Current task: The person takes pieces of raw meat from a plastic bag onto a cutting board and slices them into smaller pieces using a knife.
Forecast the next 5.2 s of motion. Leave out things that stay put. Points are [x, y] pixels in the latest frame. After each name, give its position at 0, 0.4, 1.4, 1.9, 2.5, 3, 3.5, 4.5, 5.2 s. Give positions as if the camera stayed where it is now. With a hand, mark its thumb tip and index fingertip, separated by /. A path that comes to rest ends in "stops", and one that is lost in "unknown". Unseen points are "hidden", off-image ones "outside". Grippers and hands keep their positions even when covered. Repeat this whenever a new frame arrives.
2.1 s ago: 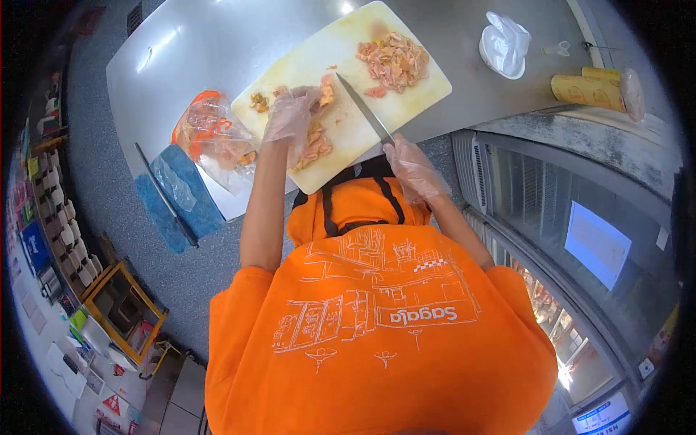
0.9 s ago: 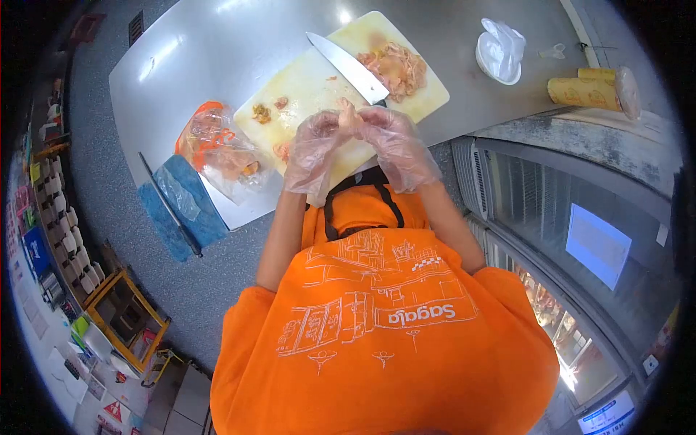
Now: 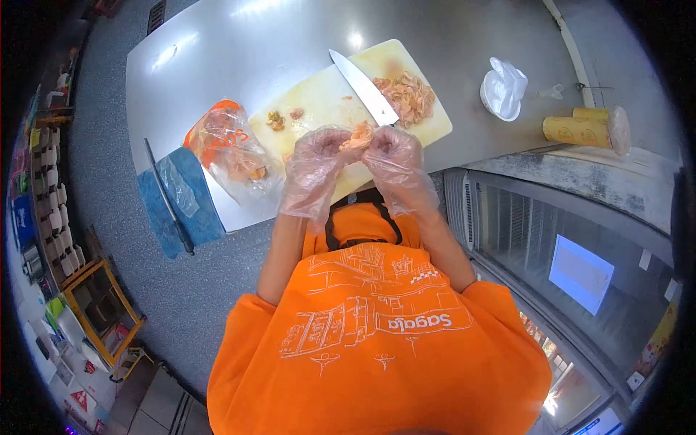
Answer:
chef's knife with black handle: [372, 99] [372, 99] [372, 99] [372, 99] [372, 99] [372, 99] [376, 104] [370, 133] [368, 138]
small raw meat piece: [359, 138] [365, 138] [365, 142] [348, 147] [357, 143] [372, 147] [369, 139] [356, 140] [356, 136]
left hand: [354, 149]/[350, 137] [355, 144]/[355, 139] [374, 152]/[373, 138] [364, 154]/[355, 146] [358, 131]/[347, 143] [364, 131]/[349, 141] [384, 128]/[378, 138] [359, 168]/[359, 163] [356, 167]/[356, 161]
right hand: [363, 153]/[374, 154] [377, 144]/[385, 141] [376, 150]/[380, 147] [370, 157]/[379, 155] [367, 143]/[373, 137] [381, 141]/[384, 137] [399, 145]/[402, 121] [389, 167]/[394, 165] [385, 171]/[389, 170]

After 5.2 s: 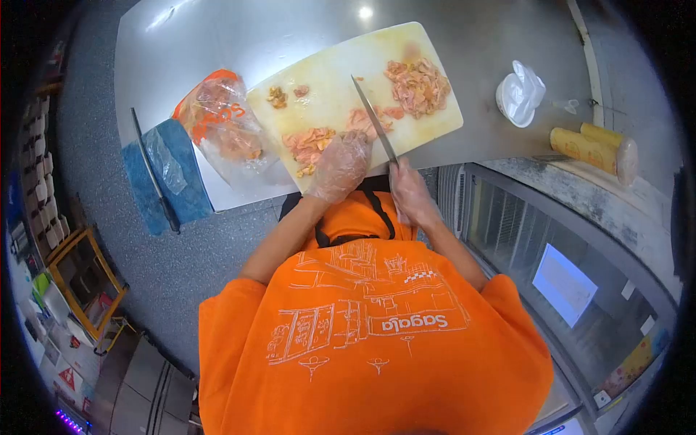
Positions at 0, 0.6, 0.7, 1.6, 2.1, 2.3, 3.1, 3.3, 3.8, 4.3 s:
chef's knife with black handle: [377, 126] [383, 120] [397, 111] [396, 116] [382, 128] [345, 46] [438, 90] [460, 83] [447, 82] [436, 75]
left hand: [361, 156]/[362, 149] [362, 114]/[355, 117] [362, 118]/[354, 118] [367, 149]/[367, 138] [358, 149]/[361, 136] [362, 149]/[363, 139] [395, 130]/[392, 113] [404, 125]/[392, 106] [432, 105]/[422, 101] [431, 81]/[422, 68]
right hand: [390, 163]/[394, 162] [403, 154]/[407, 153] [408, 149]/[411, 150] [401, 158]/[405, 157] [392, 171]/[393, 160] [360, 85]/[360, 85] [443, 128]/[441, 127] [466, 116]/[462, 114] [452, 117]/[453, 115] [457, 114]/[455, 99]

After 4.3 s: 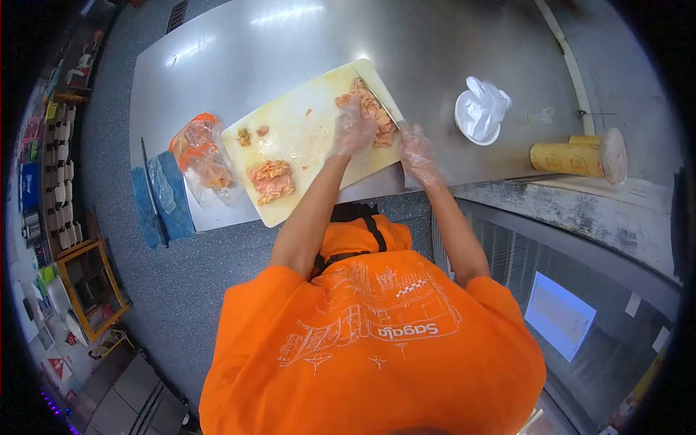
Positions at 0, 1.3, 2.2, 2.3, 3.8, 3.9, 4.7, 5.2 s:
chef's knife with black handle: [384, 105] [344, 125] [322, 148] [319, 153] [341, 153] [330, 158] [318, 172] [344, 147]
large raw meat piece with yellow fat: [272, 181] [275, 163] [301, 163] [297, 167] [258, 170] [262, 169] [255, 157] [297, 152]
left hand: [370, 110]/[362, 100] [264, 163]/[257, 158] [297, 171]/[293, 171] [292, 175]/[289, 176] [224, 152]/[232, 154] [229, 148]/[235, 155] [225, 160]/[225, 159] [309, 176]/[303, 157]
right hand: [405, 140]/[403, 126] [358, 159]/[364, 160] [348, 177]/[349, 172] [349, 180]/[348, 178] [361, 183]/[364, 177] [354, 185]/[356, 179] [345, 200]/[348, 191] [362, 181]/[367, 173]

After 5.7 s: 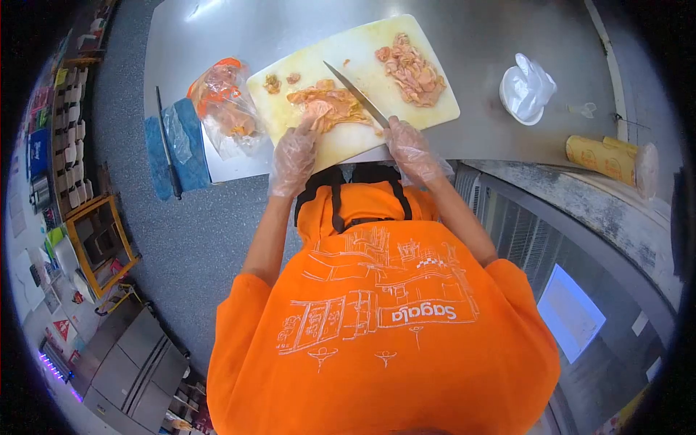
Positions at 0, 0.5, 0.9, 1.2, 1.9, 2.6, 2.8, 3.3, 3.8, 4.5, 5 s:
chef's knife with black handle: [363, 102] [374, 97] [360, 65] stops
large raw meat piece with yellow fat: [328, 107] [339, 107] [332, 110] [323, 106] [318, 99] [326, 105] [340, 100] [332, 86] [291, 93] [299, 99] [300, 104]
thin strip of raw meat: hidden hidden hidden hidden hidden hidden hidden hidden hidden [313, 93] [325, 60]
left hand: [315, 144]/[317, 131] [341, 94]/[336, 80] [330, 113]/[327, 100] [320, 113]/[317, 97] [294, 110]/[294, 96] [301, 110]/[304, 103] [302, 121]/[303, 118] [306, 87]/[336, 88] [291, 91]/[285, 72] [299, 109]/[285, 83] [291, 108]/[284, 88]
right hand: [387, 130]/[393, 128] [393, 130]/[398, 126] [365, 114]/[372, 87] [329, 111]/[330, 101] [338, 80]/[335, 76] [340, 94]/[337, 92] [350, 93]/[347, 82] [349, 74]/[338, 71] [341, 117]/[346, 86] [304, 94]/[302, 92] [339, 52]/[334, 44]

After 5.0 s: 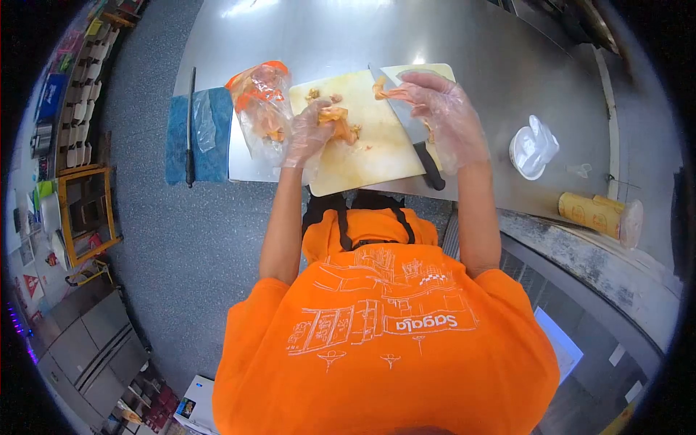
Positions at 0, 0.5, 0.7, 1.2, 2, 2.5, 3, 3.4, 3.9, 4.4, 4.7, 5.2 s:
chef's knife with black handle: [399, 108] [403, 110] [401, 108] [417, 131] [403, 94] [415, 136] [414, 134] [389, 74] [403, 142] [393, 98] [439, 129] [412, 121]
thin strip of raw meat: [394, 92] [385, 134] [398, 144] [406, 144] [392, 150] [402, 144] [401, 143] [394, 147] [395, 148] [392, 149] [397, 146] hidden
left hand: [332, 126]/[330, 105] [374, 144]/[378, 136] [388, 151]/[388, 148] [404, 147]/[399, 148] [388, 159]/[389, 152] [389, 159]/[390, 154] [390, 157]/[390, 153] [389, 157]/[389, 152] [388, 156]/[388, 152] [388, 156]/[387, 153] [391, 152]/[390, 148] [331, 113]/[318, 100]
right hand: [410, 90]/[403, 81] [429, 149]/[426, 133] [423, 147]/[420, 126] [426, 170]/[428, 168] [411, 132]/[416, 128] [426, 170]/[431, 172] [424, 167]/[429, 171] [400, 105]/[406, 99] [413, 180]/[418, 181] [403, 134]/[406, 126] [447, 165]/[451, 167] [425, 155]/[428, 151]

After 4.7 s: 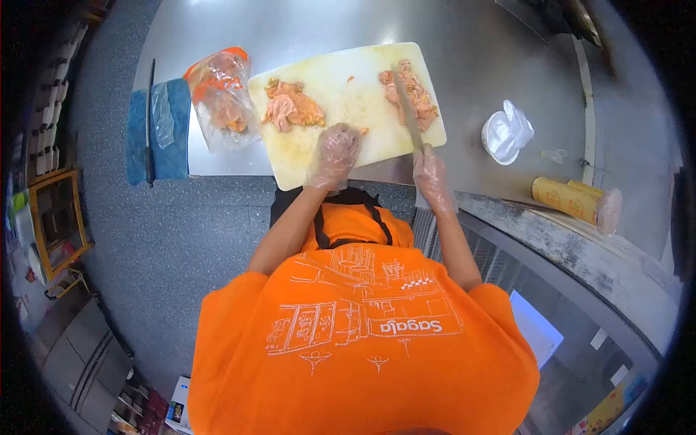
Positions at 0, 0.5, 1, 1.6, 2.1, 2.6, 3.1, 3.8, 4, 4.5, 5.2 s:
chef's knife with black handle: [408, 113] [379, 105] [377, 101] [331, 125] [330, 127] [320, 136] [318, 135] [402, 134] [395, 140] [379, 129] [365, 121]
large raw meat piece with yellow fat: [291, 108] [299, 106] [303, 118] [306, 125] [308, 128] [306, 133] [309, 125] stops
small fatty meat piece: hidden hidden hidden hidden hidden hidden [277, 161] [357, 125] [365, 129] [359, 133] [360, 132]
left hand: [357, 138]/[356, 134] [291, 99]/[278, 86] [296, 112]/[288, 96] [309, 140]/[299, 117] [307, 143]/[298, 128] [304, 147]/[303, 133] [276, 163]/[275, 159] [343, 148]/[345, 133] [359, 131]/[359, 117] [365, 137]/[348, 130] [355, 135]/[352, 122]
right hand: [417, 151]/[421, 152] [392, 140]/[396, 136] [385, 135]/[391, 127] [355, 157]/[363, 155] [350, 174]/[360, 154] [343, 162]/[351, 165] [339, 164]/[347, 164] [406, 169]/[409, 168] [400, 173]/[404, 174] [391, 170]/[391, 168] [383, 158]/[383, 157]

